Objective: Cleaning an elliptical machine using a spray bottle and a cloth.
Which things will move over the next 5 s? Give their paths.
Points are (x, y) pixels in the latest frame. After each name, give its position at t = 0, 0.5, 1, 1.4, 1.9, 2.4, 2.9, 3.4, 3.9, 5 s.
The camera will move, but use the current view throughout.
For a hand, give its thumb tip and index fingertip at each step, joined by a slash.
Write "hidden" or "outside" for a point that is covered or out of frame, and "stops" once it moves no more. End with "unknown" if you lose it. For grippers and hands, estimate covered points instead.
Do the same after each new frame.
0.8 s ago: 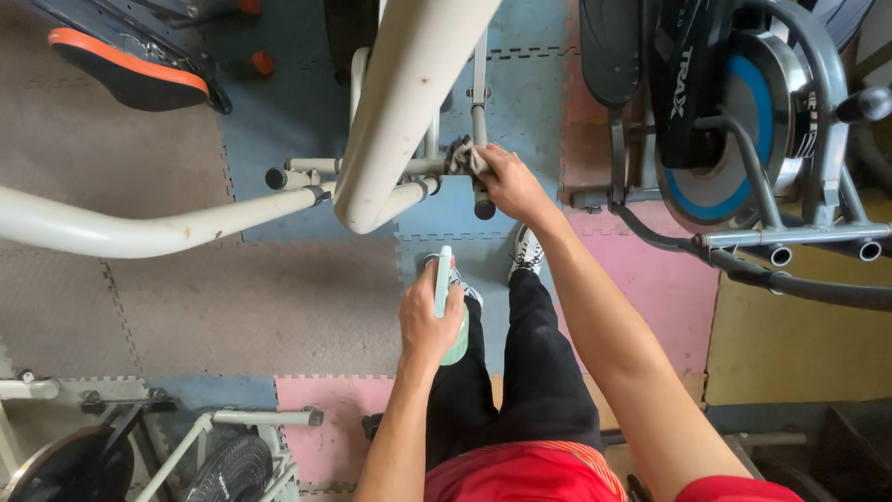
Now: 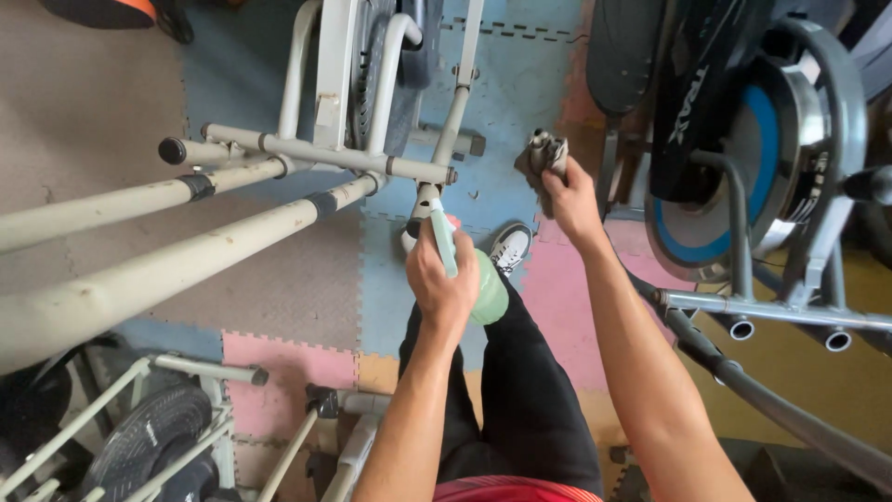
green spray bottle: (471, 273) (476, 247) (456, 264) (460, 261) (475, 255) (502, 197) (516, 165) (422, 85) (393, 78) (348, 14)
dirty gray cloth: (541, 162) (486, 123) (371, 147) (376, 106) (448, 117) (492, 116) (498, 109) (499, 110) (461, 95) outside
left hand: (454, 231)/(449, 219) (453, 209)/(448, 200) (440, 227)/(438, 215) (447, 220)/(442, 212) (461, 203)/(456, 192) (495, 154)/(490, 143) (509, 122)/(505, 102) (415, 23)/(410, 10) (388, 23)/(384, 15) outside
right hand: (545, 173)/(540, 167) (489, 137)/(483, 131) (414, 154)/(367, 140) (409, 116)/(380, 98) (467, 140)/(449, 113) (505, 139)/(498, 131) (506, 122)/(499, 111) (503, 119)/(492, 107) (469, 103)/(464, 93) outside

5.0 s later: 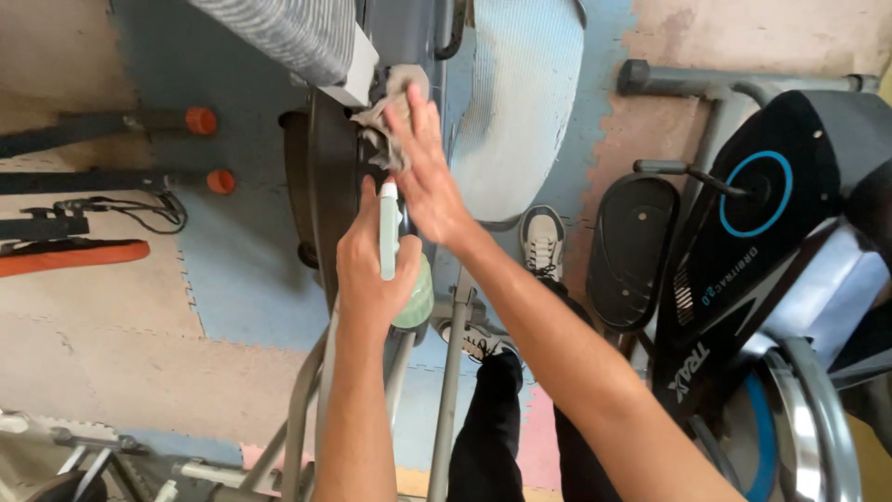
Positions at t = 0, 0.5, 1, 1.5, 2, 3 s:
green spray bottle: (404, 276) (395, 270) (378, 257) (378, 247) (376, 244) (379, 258)
dirty gray cloth: (390, 114) outside (423, 139) (429, 120) (451, 144) (430, 35)
left hand: (399, 236)/(383, 181) (403, 227)/(380, 162) (394, 212)/(390, 165) (398, 202)/(392, 145) (405, 193)/(404, 142) (404, 209)/(370, 123)
right hand: (397, 165)/(391, 104) (412, 6)/outside (423, 165)/(406, 158) (412, 157)/(414, 140) (435, 171)/(426, 170) (425, 57)/(420, 48)

